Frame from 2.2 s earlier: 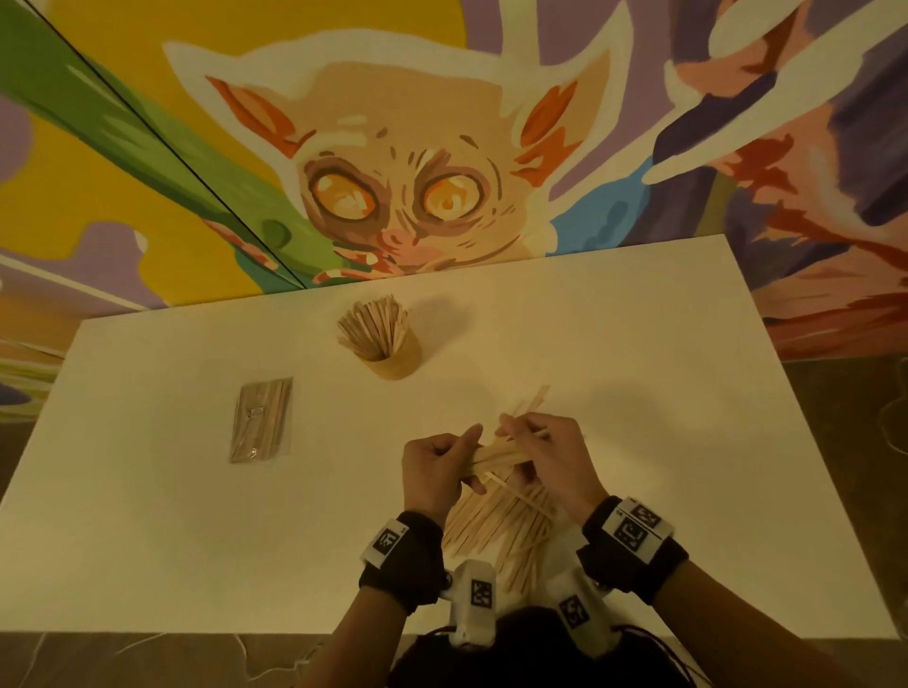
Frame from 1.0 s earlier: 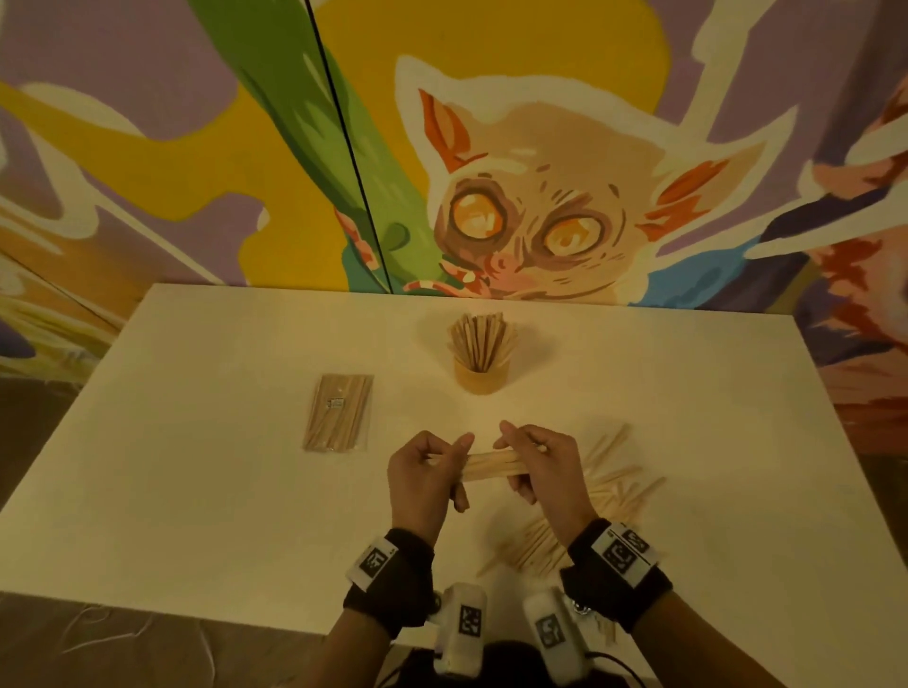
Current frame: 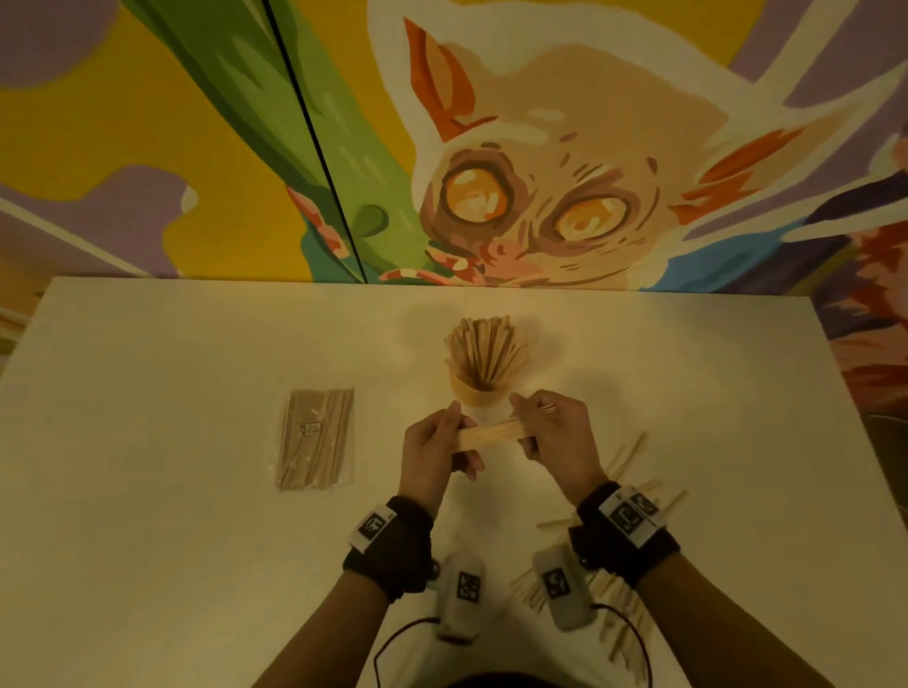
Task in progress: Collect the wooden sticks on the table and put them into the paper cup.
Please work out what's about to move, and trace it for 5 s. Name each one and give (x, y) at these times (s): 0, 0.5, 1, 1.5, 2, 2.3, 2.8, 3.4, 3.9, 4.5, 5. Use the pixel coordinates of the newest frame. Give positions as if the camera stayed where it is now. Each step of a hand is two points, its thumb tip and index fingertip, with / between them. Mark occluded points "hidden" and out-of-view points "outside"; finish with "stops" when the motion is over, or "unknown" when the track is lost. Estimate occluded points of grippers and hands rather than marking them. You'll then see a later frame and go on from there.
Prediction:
bundle of wooden sticks: (491, 434) (498, 354) hidden hidden hidden hidden hidden hidden hidden hidden hidden
bundle of wooden sticks: hidden hidden hidden hidden hidden hidden (613, 543) (613, 543) (601, 545) (659, 568) (720, 574)
left hand: (456, 405)/(476, 432) (447, 405)/(465, 418) (429, 454)/(447, 464) (470, 519)/(477, 525) (581, 577)/(551, 539) (625, 580)/(579, 530) (593, 577)/(588, 550) (585, 571)/(586, 545) (584, 563)/(569, 544) (635, 588)/(639, 617) (708, 590)/(701, 619)
right hand: (516, 395)/(519, 428) (494, 316)/(507, 327) (463, 358)/(481, 349) (642, 456)/(643, 473) (668, 640)/(668, 666) (665, 625)/(655, 637) (724, 625)/(724, 642) (726, 626)/(730, 643) (729, 617)/(732, 635) (707, 529)/(683, 557) (733, 504)/(714, 540)

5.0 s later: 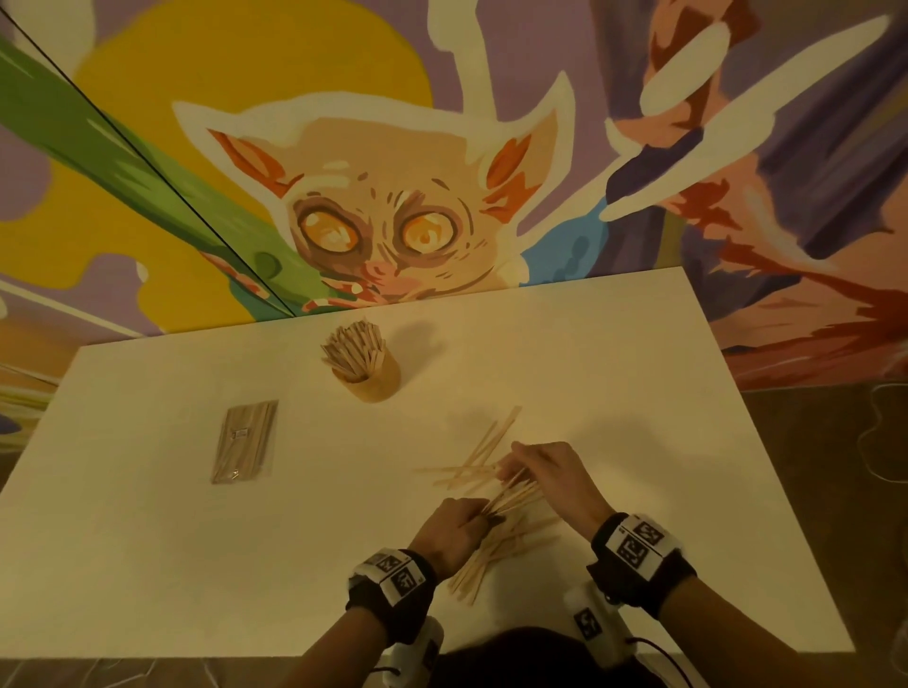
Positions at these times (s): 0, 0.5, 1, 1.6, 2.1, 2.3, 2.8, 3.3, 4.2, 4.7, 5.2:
bundle of wooden sticks: (505, 501) (506, 497) (503, 503) (508, 507) (498, 499) (496, 496) (485, 489) (496, 501) (433, 512) (374, 508) (357, 448)
left hand: (498, 516)/(485, 539) (499, 525)/(497, 525) (507, 516)/(492, 435) (513, 526)/(511, 463) (471, 487)/(474, 502) (470, 482)/(472, 507) (465, 472)/(480, 485) (476, 488)/(485, 498) (417, 490)/(428, 509) (352, 487)/(366, 507) (307, 451)/(325, 460)
right hand: (516, 440)/(502, 473) (508, 458)/(510, 466) (490, 475)/(488, 488) (504, 504)/(500, 507) (517, 486)/(512, 488) (505, 481)/(502, 487) (496, 456)/(505, 483) (509, 464)/(524, 498) (450, 477)/(462, 513) (381, 472)/(394, 503) (372, 411)/(392, 438)

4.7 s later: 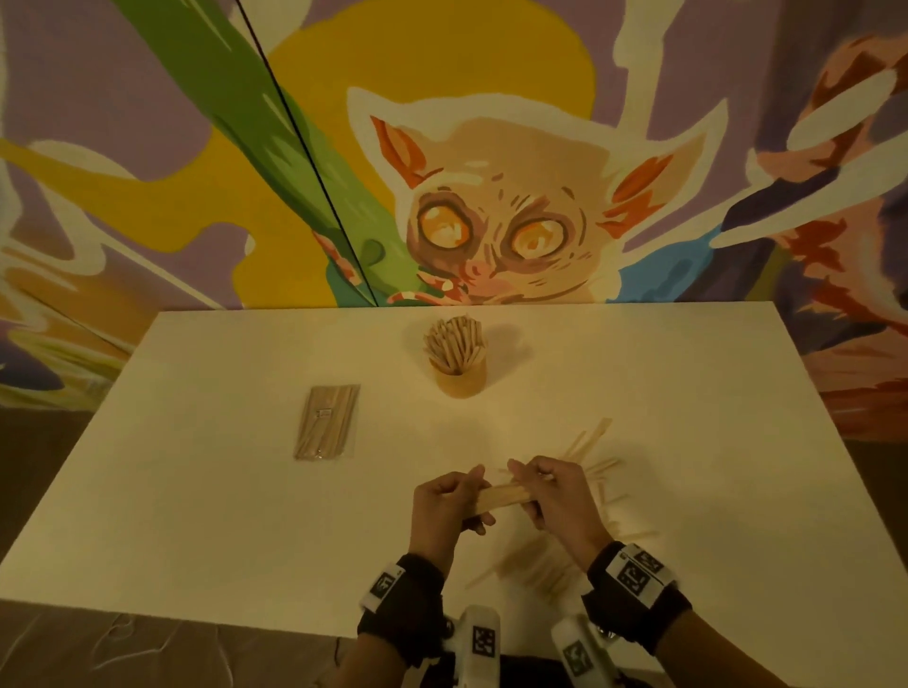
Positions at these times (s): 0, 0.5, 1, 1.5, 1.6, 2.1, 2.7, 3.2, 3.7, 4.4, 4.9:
bundle of wooden sticks: (501, 496) (473, 437) (463, 334) hidden hidden hidden hidden hidden hidden hidden hidden
bundle of wooden sticks: hidden (566, 535) (566, 535) (566, 535) (566, 535) (566, 535) (566, 535) (590, 540) (583, 530) (569, 538) (570, 538)
left hand: (480, 473)/(490, 495) (420, 434)/(435, 445) (448, 389)/(422, 364) (465, 376)/(444, 346) (464, 374)/(446, 346) (444, 397)/(416, 358) (461, 489)/(469, 485) (593, 493)/(598, 461) (536, 531)/(537, 502) (497, 550)/(501, 549) (489, 559)/(493, 561)
right hand: (512, 462)/(520, 494) (492, 402)/(508, 431) (469, 301)/(481, 316) (441, 358)/(450, 363) (441, 354)/(448, 358) (433, 320)/(447, 309) (637, 581)/(637, 595) (644, 603)/(625, 602) (663, 544)/(652, 541) (577, 502)/(573, 491) (579, 487)/(577, 491)

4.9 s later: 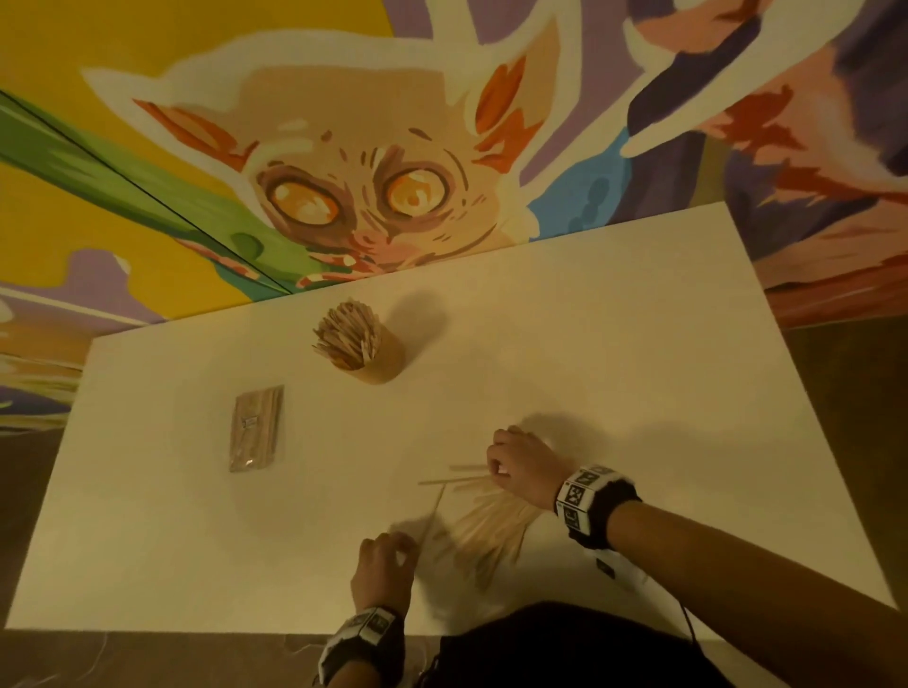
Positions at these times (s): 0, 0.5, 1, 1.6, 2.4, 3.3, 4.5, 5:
bundle of wooden sticks: (490, 519) (486, 525) (503, 513) (503, 513) (501, 497) (466, 471) (297, 505) (321, 496)
single wooden stick: hidden hidden hidden hidden hidden (477, 499) (447, 512) (348, 476)
left hand: (414, 548)/(417, 551) (415, 544)/(417, 544) (415, 541)/(418, 539) (450, 520)/(451, 522) (500, 515)/(486, 496) (469, 466)/(469, 484) (306, 478)/(307, 487) (327, 451)/(338, 469)
right hand: (493, 468)/(494, 471) (508, 492)/(496, 488) (642, 514)/(646, 531) (631, 504)/(635, 525) (625, 491)/(632, 506) (608, 502)/(605, 518) (465, 502)/(472, 494) (357, 481)/(365, 490)

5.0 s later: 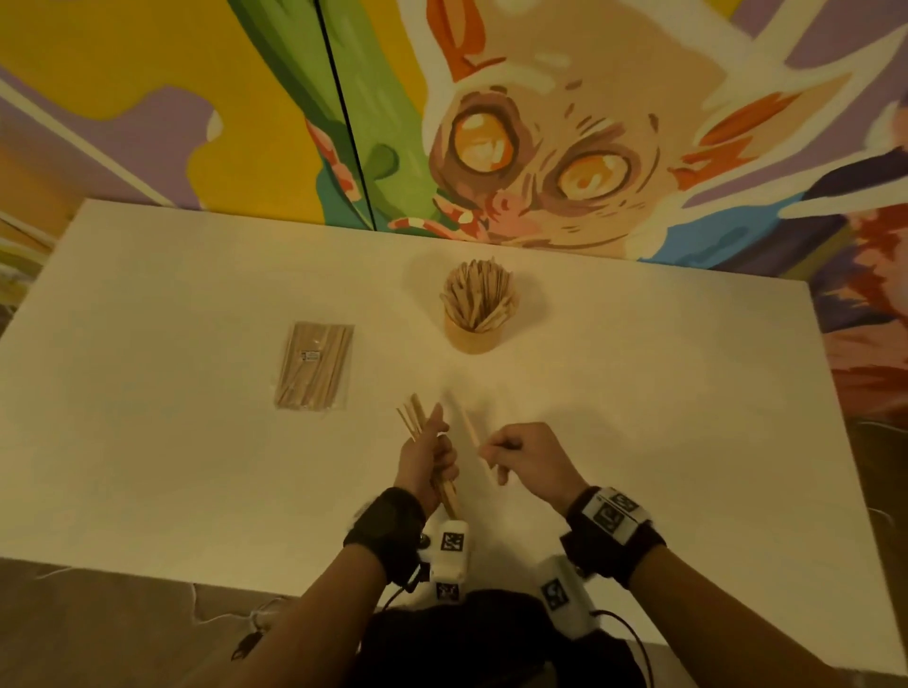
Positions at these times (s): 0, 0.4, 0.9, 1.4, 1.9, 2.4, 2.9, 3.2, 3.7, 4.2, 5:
bundle of wooden sticks: (431, 457) (437, 442) (428, 434) (439, 414) (488, 436) (487, 437) (498, 452) (502, 437) (465, 443) (483, 434) (477, 421)
left hand: (443, 410)/(446, 433) (432, 397)/(439, 423) (429, 387)/(429, 419) (450, 375)/(440, 415) (504, 450)/(479, 471) (517, 461)/(504, 414) (522, 467)/(522, 456) (484, 422)/(491, 449) (434, 410)/(450, 439) (461, 403)/(471, 435) (457, 392)/(466, 418)
right hand: (483, 450)/(488, 461) (486, 469)/(489, 478) (461, 523)/(478, 540) (445, 497)/(472, 522) (520, 349)/(508, 377) (465, 409)/(470, 431) (500, 413)/(514, 443) (540, 390)/(552, 430) (484, 420)/(482, 436) (508, 406)/(508, 439) (498, 380)/(508, 418)

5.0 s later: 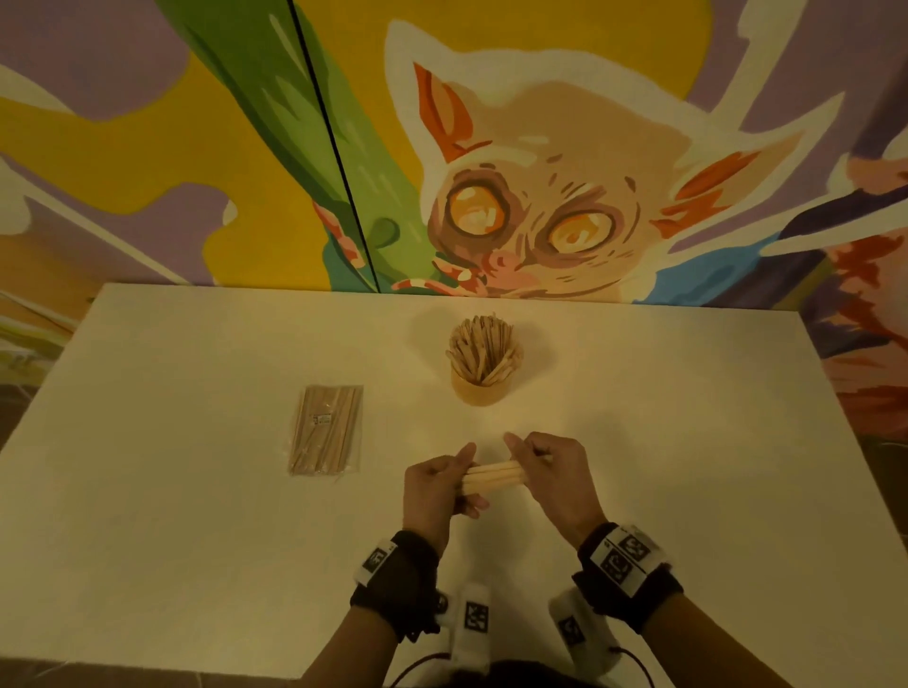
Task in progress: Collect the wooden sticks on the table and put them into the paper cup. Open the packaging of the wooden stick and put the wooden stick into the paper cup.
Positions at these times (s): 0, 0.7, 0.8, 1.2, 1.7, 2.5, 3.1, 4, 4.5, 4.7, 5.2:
bundle of wooden sticks: (494, 477) (497, 352) (487, 360) hidden hidden hidden hidden hidden hidden hidden hidden
clear plastic packet of wooden sticks: (325, 428) (325, 428) (325, 428) (325, 428) (351, 446) (482, 508) (433, 496) (424, 492) (429, 496) stops
left hand: (471, 448)/(482, 474) (484, 391)/(441, 353) (497, 392)/(459, 349) (433, 400)/(414, 367) (352, 459)/(337, 464) (449, 472)/(459, 475) (391, 450)/(395, 458) (377, 453)/(376, 459) (380, 458)/(376, 463) (377, 459)/(375, 462) (379, 458)/(386, 459)
right hand: (511, 433)/(524, 472) (492, 324)/(507, 328) (475, 343)/(485, 342) (469, 361)/(478, 362) (513, 430)/(518, 448) (524, 458)/(493, 462) (556, 480)/(562, 503) (584, 479)/(583, 495) (593, 472)/(592, 480) (587, 468)/(581, 480) (542, 505)/(537, 527)

